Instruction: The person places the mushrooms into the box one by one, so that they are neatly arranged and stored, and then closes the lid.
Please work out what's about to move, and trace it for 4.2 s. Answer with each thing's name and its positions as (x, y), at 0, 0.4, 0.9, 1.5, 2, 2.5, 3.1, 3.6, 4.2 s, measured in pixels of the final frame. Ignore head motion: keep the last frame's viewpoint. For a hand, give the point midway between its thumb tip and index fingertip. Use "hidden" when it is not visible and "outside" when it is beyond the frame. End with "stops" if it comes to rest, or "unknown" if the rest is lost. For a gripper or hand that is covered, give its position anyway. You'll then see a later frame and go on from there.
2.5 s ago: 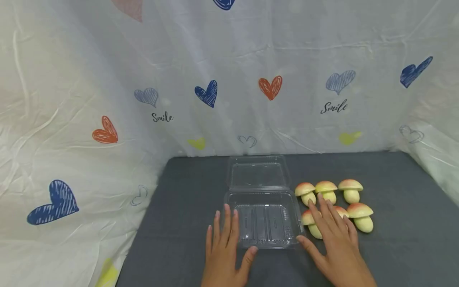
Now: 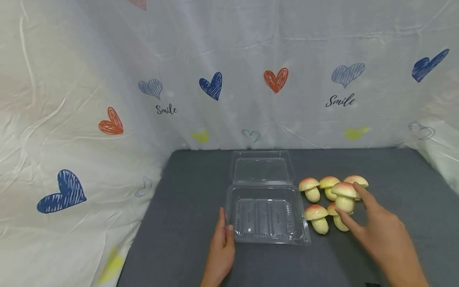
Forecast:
cream mushroom with red-tinted cap: (345, 196) (321, 192) (292, 190) (272, 195) (259, 200) (250, 202) (247, 202) (245, 203) (243, 204)
right hand: (347, 198) (320, 194) (291, 191) (271, 196) (257, 201) (248, 204) (244, 204) (243, 206) (243, 208)

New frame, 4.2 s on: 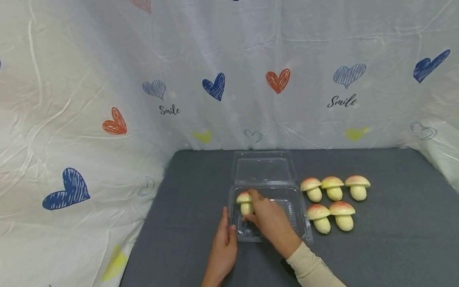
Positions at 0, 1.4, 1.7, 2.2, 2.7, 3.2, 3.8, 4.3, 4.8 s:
right hand: (245, 208) (263, 196) (284, 192) (326, 193) (345, 204) (341, 211) (343, 215) (345, 214) (347, 208)

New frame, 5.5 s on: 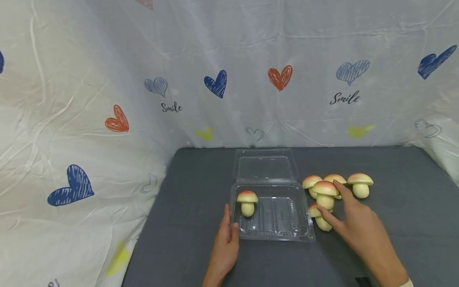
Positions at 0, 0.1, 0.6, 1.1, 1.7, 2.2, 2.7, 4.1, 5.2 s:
cream mushroom with red-tinted cap: (326, 195) (320, 194) (301, 191) (288, 194) (277, 199) (272, 201) (270, 201) (269, 202) (273, 203)
right hand: (326, 196) (321, 195) (301, 193) (288, 195) (277, 198) (271, 202) (268, 203) (268, 204) (314, 202)

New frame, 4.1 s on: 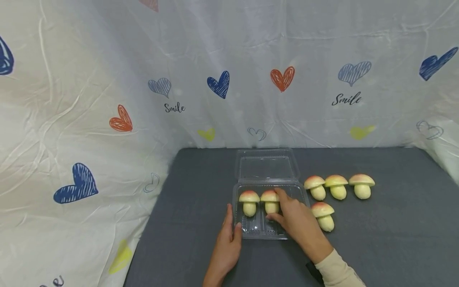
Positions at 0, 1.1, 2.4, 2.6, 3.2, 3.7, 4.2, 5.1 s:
cream mushroom with red-tinted cap: (324, 216) (324, 216) (325, 215) (325, 215) (325, 214) (327, 211) (330, 204) (323, 198)
right hand: (270, 204) (316, 202) (325, 216) (324, 217) (324, 217) (327, 214) (331, 208) (326, 202)

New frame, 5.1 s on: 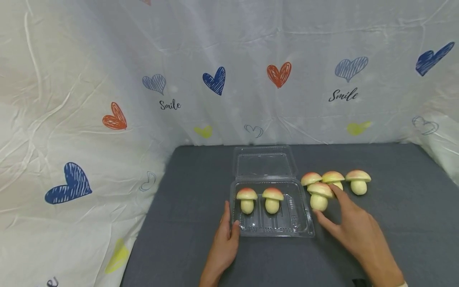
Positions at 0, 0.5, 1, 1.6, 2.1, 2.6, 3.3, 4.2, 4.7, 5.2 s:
cream mushroom with red-tinted cap: (320, 196) (310, 193) (299, 192) (291, 195) (287, 197) stops
right hand: (323, 199) (312, 195) (300, 196) (291, 197) (287, 199) (285, 200) (284, 199) (283, 198) (287, 194) (311, 184)

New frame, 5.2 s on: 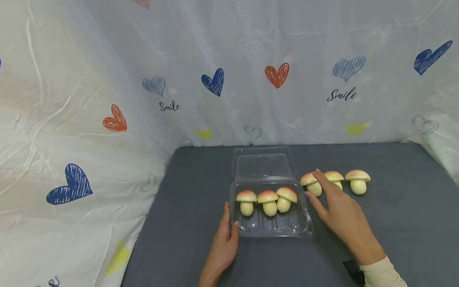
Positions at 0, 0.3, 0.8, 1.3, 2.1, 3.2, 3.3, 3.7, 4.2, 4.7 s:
cream mushroom with red-tinted cap: (358, 181) (358, 181) (358, 181) (358, 181) (358, 181) (358, 180) (358, 180) (363, 178) (359, 173) (348, 172)
right hand: (309, 184) (328, 178) (351, 175) (354, 176) (358, 182) (359, 181) (360, 181) (365, 179) (362, 175) (350, 175)

